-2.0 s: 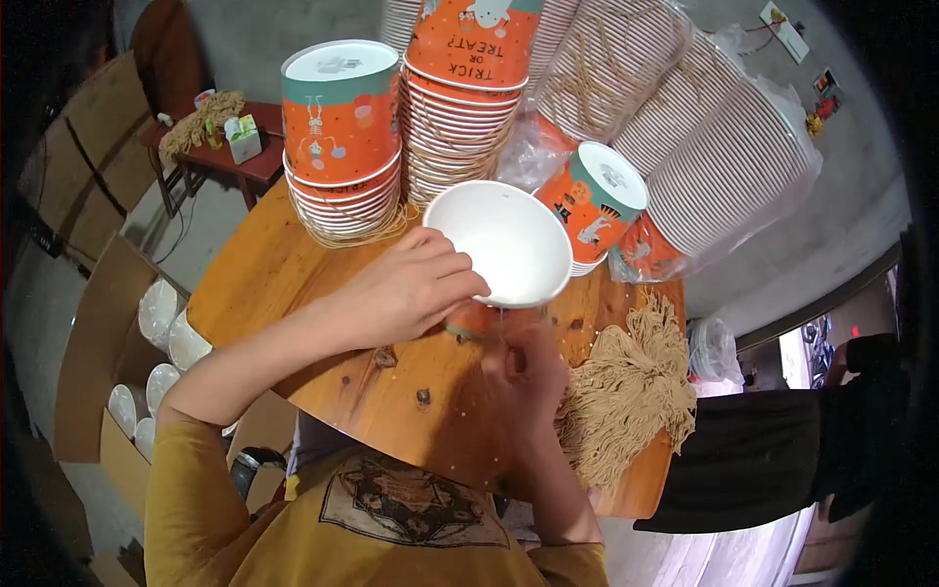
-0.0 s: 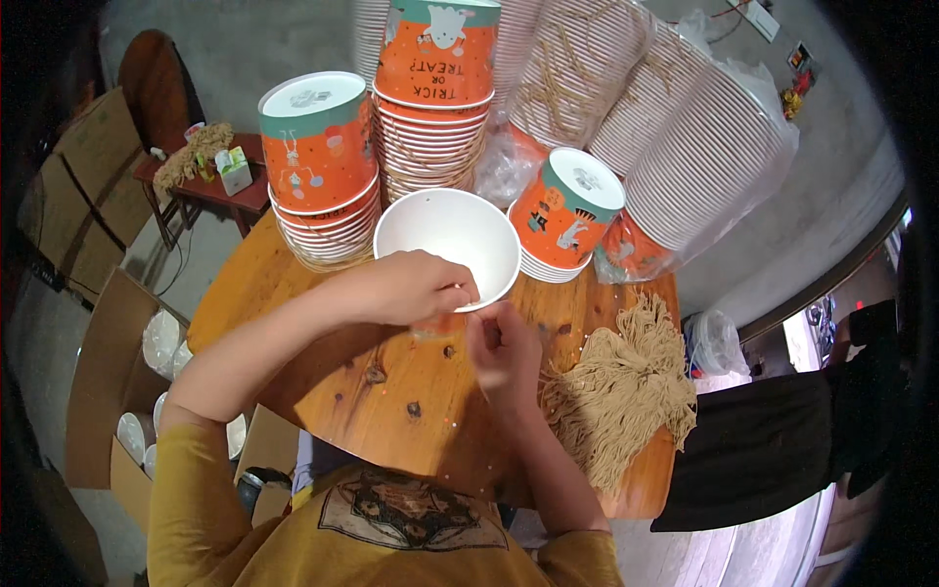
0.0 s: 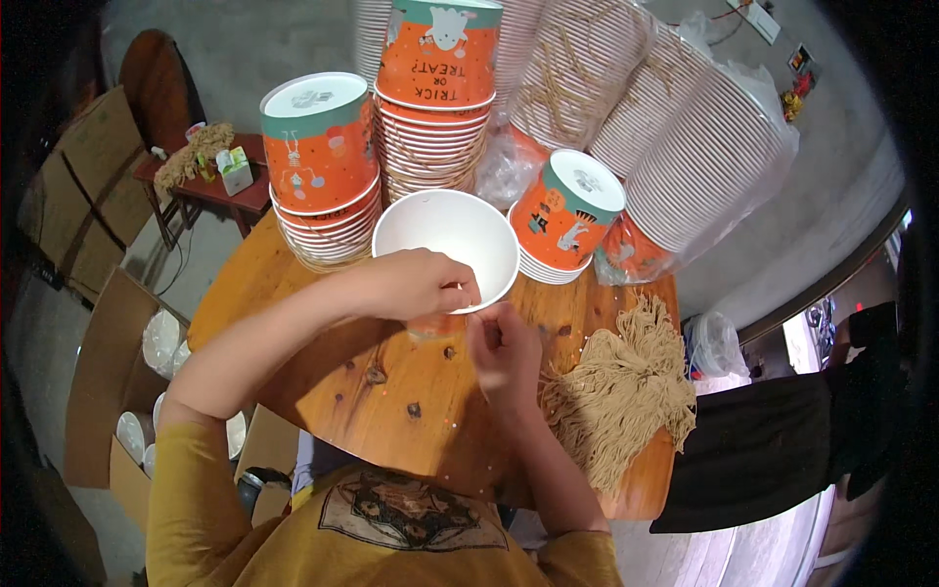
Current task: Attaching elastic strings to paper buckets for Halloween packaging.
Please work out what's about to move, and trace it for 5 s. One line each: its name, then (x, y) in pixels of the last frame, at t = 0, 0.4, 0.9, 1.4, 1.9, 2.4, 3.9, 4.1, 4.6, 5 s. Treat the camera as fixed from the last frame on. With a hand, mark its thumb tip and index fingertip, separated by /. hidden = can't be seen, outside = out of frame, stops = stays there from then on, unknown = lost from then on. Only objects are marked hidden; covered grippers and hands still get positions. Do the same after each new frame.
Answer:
orange Halloween paper bucket: (446, 254) (434, 248) (424, 255) (409, 253) (425, 263) (418, 264) (459, 270) stops
tan elastic string: (469, 310) (489, 304) (471, 287) (486, 303) (505, 291) (492, 288) (499, 310) (502, 313) (497, 318) (491, 306)
left hand: (464, 297)/(469, 295) (471, 292)/(470, 290) (461, 278)/(459, 261) (477, 293)/(466, 298) (486, 302)/(485, 306) (486, 314)/(487, 318) (490, 320)/(500, 309) (492, 323)/(501, 315) (494, 305)/(501, 309) (488, 311)/(499, 301)
right hand: (473, 325)/(482, 323) (499, 309)/(508, 302) (475, 305)/(479, 311) (474, 307)/(482, 314) (510, 268)/(494, 276) (517, 277)/(505, 277) (505, 312)/(510, 318) (506, 313)/(510, 314) (499, 334)/(506, 313) (501, 337)/(499, 318)

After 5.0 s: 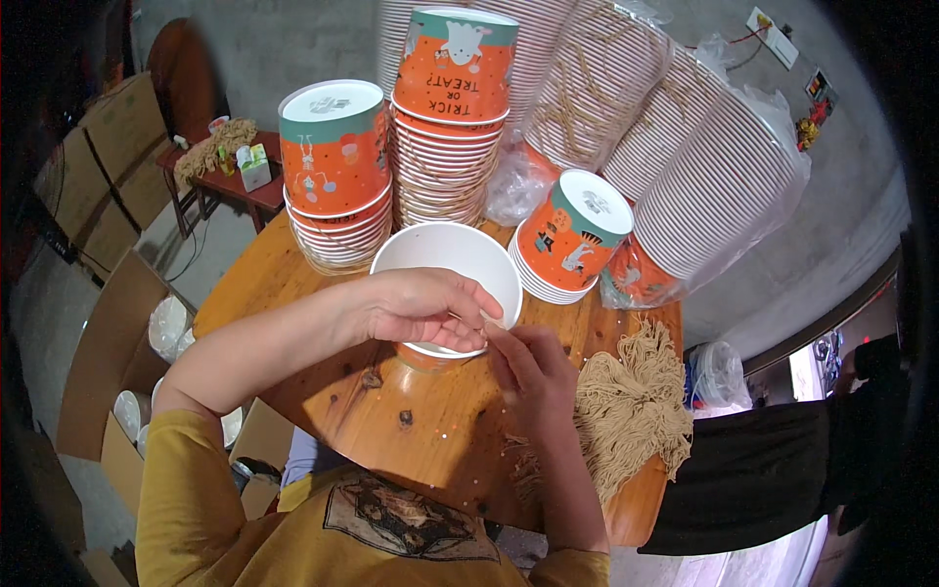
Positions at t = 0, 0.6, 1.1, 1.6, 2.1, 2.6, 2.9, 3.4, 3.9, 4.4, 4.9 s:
tan elastic string: (487, 320) (490, 335) (493, 323) (494, 307) (491, 326) (492, 325) (489, 327) (495, 314) (496, 313) (499, 332) (501, 334)
left hand: (484, 325)/(496, 316) (485, 327)/(496, 312) (477, 336)/(495, 311) (477, 337)/(503, 309) (488, 336)/(483, 330) (481, 316)/(481, 312) (482, 323)/(480, 320) (493, 328)/(499, 295) (495, 328)/(502, 296) (486, 322)/(484, 319) (484, 322)/(477, 322)
right hand: (496, 351)/(494, 332) (498, 352)/(495, 325) (534, 333)/(524, 324) (498, 333)/(505, 336) (496, 331)/(503, 334) (497, 334)/(506, 334) (491, 344)/(504, 339) (504, 331)/(511, 330) (500, 341)/(510, 329) (508, 334)/(516, 330) (510, 339)/(518, 332)

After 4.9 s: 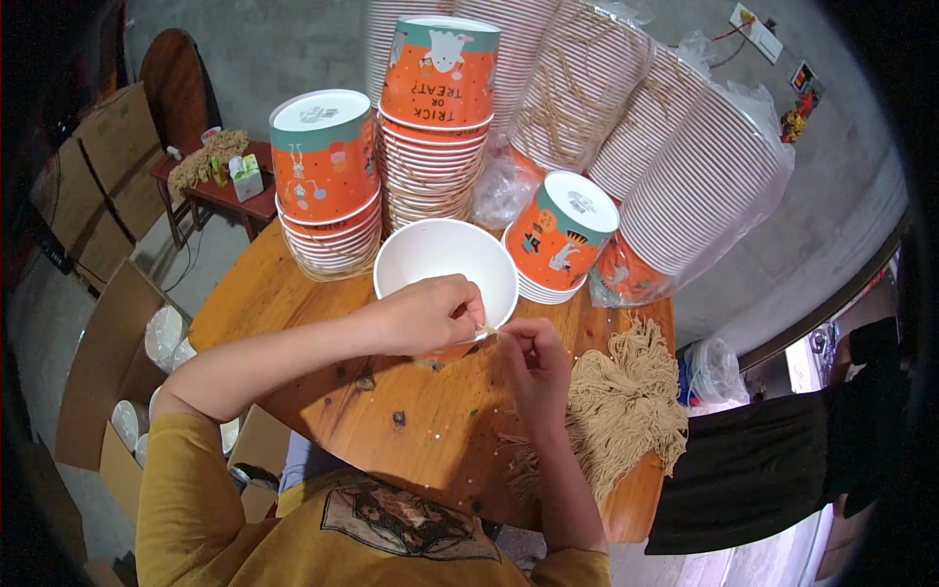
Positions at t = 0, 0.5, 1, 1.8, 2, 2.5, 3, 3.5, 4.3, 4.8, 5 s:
orange Halloween paper bucket: (446, 277) (446, 277) (449, 273) (477, 319) (470, 294) (456, 293) (472, 293) (476, 296) (485, 297) stops
tan elastic string: (489, 333) (479, 334) (487, 332) (464, 309) (463, 312) (456, 306) (451, 305) (447, 313) (445, 325) (455, 332) (463, 323)
left hand: (471, 322)/(465, 323) (476, 323)/(465, 322) (458, 338)/(458, 323) (436, 326)/(428, 322) (423, 331)/(420, 321) (434, 323)/(423, 310) (430, 325)/(435, 318) (421, 330)/(429, 315) (434, 335)/(434, 312) (441, 333)/(442, 321) (442, 334)/(443, 323)
right hand: (498, 338)/(506, 331) (487, 339)/(499, 330) (506, 359)/(513, 347) (484, 303)/(490, 305) (494, 300)/(500, 305) (488, 292)/(492, 296) (474, 291)/(472, 296) (462, 324)/(458, 307) (450, 329)/(456, 321) (467, 326)/(468, 321) (475, 319)/(474, 314)

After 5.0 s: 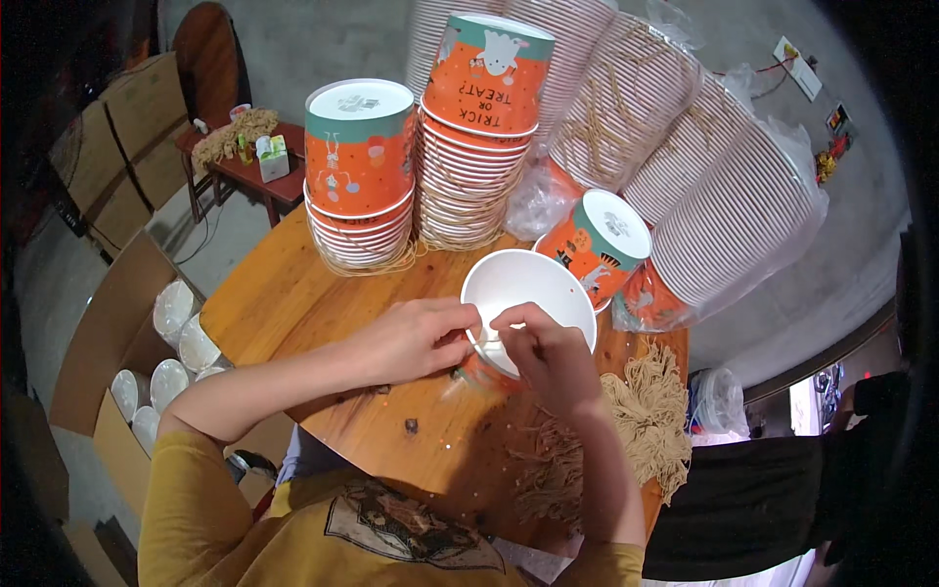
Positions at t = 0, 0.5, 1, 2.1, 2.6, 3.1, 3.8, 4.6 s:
orange Halloween paper bucket: (524, 313) (524, 309) (526, 308) (524, 313) (525, 314) (522, 313) (526, 320) (507, 299)
tan elastic string: (490, 338) (490, 335) (486, 340) (485, 320) (488, 316) (495, 320) (494, 317) (546, 270)
left hand: (467, 347)/(470, 335) (470, 341)/(469, 329) (471, 345)/(471, 332) (473, 321)/(468, 327) (471, 318)/(469, 323) (473, 322)/(470, 325) (477, 324)/(467, 328) (505, 245)/(531, 231)
right hand: (503, 334)/(502, 329) (495, 344)/(495, 327) (495, 344)/(508, 337) (495, 320)/(499, 317) (502, 316)/(505, 316) (516, 315)/(518, 320) (513, 306)/(523, 311) (630, 312)/(613, 301)

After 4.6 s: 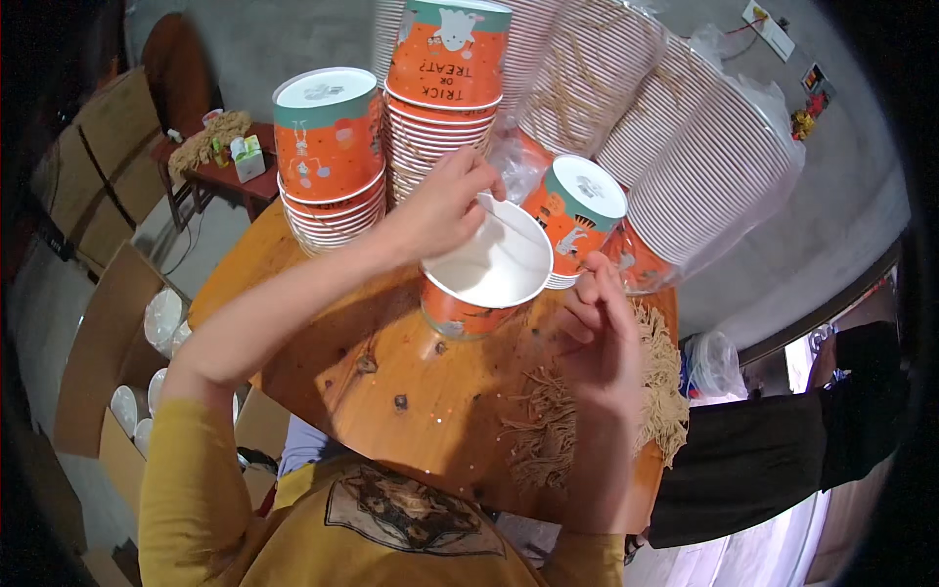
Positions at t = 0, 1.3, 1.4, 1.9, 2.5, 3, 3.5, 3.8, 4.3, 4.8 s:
orange Halloween paper bucket: (484, 267) (526, 270) (526, 270) (488, 262) (475, 262) stops
tan elastic string: (521, 235) (566, 290) (565, 289) (534, 273) (502, 263) (510, 267) (500, 259) (499, 261) (489, 255) (502, 270)
left hand: (478, 213)/(502, 197) (521, 357)/(527, 342) (522, 350)/(530, 335) (480, 322)/(505, 303) (486, 333)/(507, 303) (490, 342)/(492, 325) (477, 317)/(492, 291) (487, 310)/(493, 287) (496, 298)/(486, 300) (505, 300)/(516, 280)
right hand: (607, 268)/(590, 258) (526, 360)/(537, 340) (532, 355)/(541, 341) (532, 328)/(539, 330) (505, 335)/(509, 336) (507, 340)/(510, 343) (499, 326)/(512, 326) (497, 321)/(510, 320) (515, 315)/(521, 315) (514, 293)/(514, 300)

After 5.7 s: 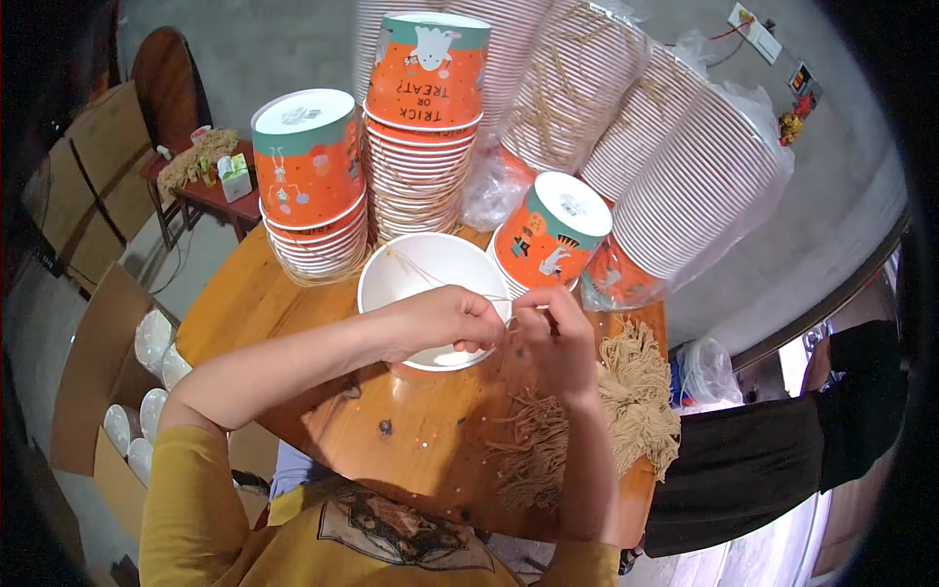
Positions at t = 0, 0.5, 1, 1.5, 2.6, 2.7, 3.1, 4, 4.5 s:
tan elastic string: (477, 295) (503, 326) (505, 328) (498, 304) (498, 338) stops
left hand: (496, 340)/(494, 348) (497, 337)/(497, 340) (496, 332)/(496, 338) (493, 335)/(490, 344) (487, 340)/(493, 325) (488, 342)/(495, 326) (483, 352)/(495, 332) (490, 342)/(485, 342) (491, 340)/(488, 337)
right hand: (524, 313)/(524, 308) (504, 344)/(511, 338) (517, 342)/(520, 341) (518, 343)/(522, 339) (501, 361)/(506, 347) (508, 353)/(514, 342) (495, 351)/(510, 348) (498, 360)/(516, 355) (497, 361)/(515, 357)

